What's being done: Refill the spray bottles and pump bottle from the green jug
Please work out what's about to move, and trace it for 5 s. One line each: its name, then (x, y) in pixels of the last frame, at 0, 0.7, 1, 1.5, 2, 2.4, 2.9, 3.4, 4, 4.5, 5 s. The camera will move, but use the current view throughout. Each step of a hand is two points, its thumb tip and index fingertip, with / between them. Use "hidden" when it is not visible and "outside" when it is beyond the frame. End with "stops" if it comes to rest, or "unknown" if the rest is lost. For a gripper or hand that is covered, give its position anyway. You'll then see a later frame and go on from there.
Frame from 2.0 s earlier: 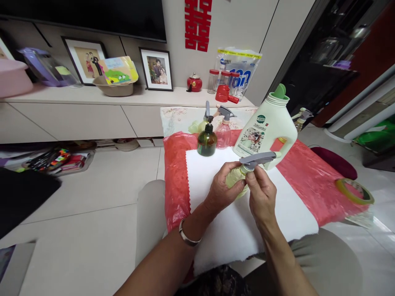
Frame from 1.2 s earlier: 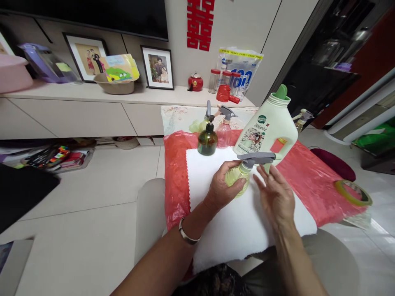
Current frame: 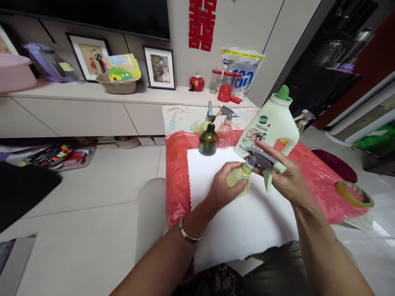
grey and green spray trigger head: (262, 160) (253, 164) (253, 163) (251, 162) (250, 159) (251, 159) stops
right hand: (252, 171)/(254, 143) (249, 172)/(253, 145) (251, 174)/(259, 143) (251, 174)/(265, 142) (249, 173)/(265, 139) (248, 172)/(263, 140) (247, 172)/(262, 140) (248, 173)/(263, 140) (249, 172)/(264, 142) (250, 172)/(267, 145) (254, 172)/(272, 148)

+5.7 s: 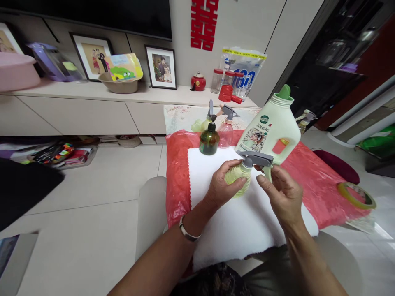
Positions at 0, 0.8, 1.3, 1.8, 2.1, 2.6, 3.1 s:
yellow spray bottle: (238, 178) (238, 177) (238, 177) (247, 175) (247, 170) (252, 167) (277, 161)
grey and green spray trigger head: (257, 160) (257, 163) (257, 162) (272, 153) (280, 141) (287, 134) (341, 118)
left hand: (246, 180)/(242, 162) (247, 180)/(243, 163) (248, 180)/(242, 162) (254, 197)/(240, 162) (255, 190)/(242, 161) (255, 191)/(236, 155) (252, 187)/(243, 162)
right hand: (258, 180)/(261, 168) (247, 172)/(253, 146) (246, 176)/(248, 151) (256, 166)/(257, 152) (260, 164)/(260, 150) (251, 179)/(251, 153) (289, 168)/(278, 145)

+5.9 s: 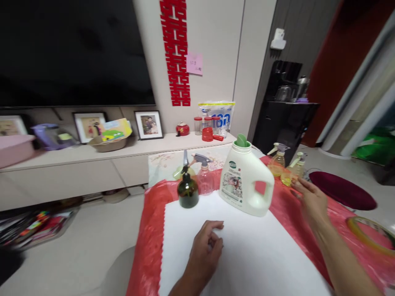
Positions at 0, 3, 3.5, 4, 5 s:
dark green pump bottle: (188, 193) hidden (236, 257) (234, 256) (204, 219)
black pump head: (186, 174) (235, 220) (237, 221) (267, 205) (236, 229)
right hand: (296, 177)/(295, 178) (241, 238)/(235, 200) (244, 238)/(238, 195) (272, 217)/(262, 186) (242, 235)/(230, 222)

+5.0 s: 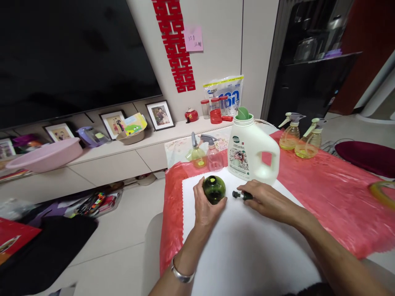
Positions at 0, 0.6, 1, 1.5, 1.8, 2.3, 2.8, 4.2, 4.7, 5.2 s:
dark green pump bottle: (214, 189) (215, 190) (216, 191) (217, 190) (218, 190) (220, 190) stops
black pump head: (243, 196) (238, 209) (235, 212) (234, 215) stops
pale green detergent jug: (251, 151) (251, 151) (251, 151) (251, 151) (251, 151) (251, 151) (255, 152) hidden hidden (314, 191)
left hand: (222, 197)/(203, 178) (222, 198)/(204, 178) (223, 199)/(205, 178) (224, 200)/(206, 178) (224, 199)/(207, 178) (225, 200)/(209, 178) (226, 198)/(211, 176) (231, 204)/(211, 179) stops
right hand: (247, 199)/(237, 191) (247, 213)/(233, 206) (244, 217)/(231, 210) (242, 210)/(232, 201) (279, 166)/(284, 153) (264, 161)/(270, 154) (269, 149)/(270, 154) unknown

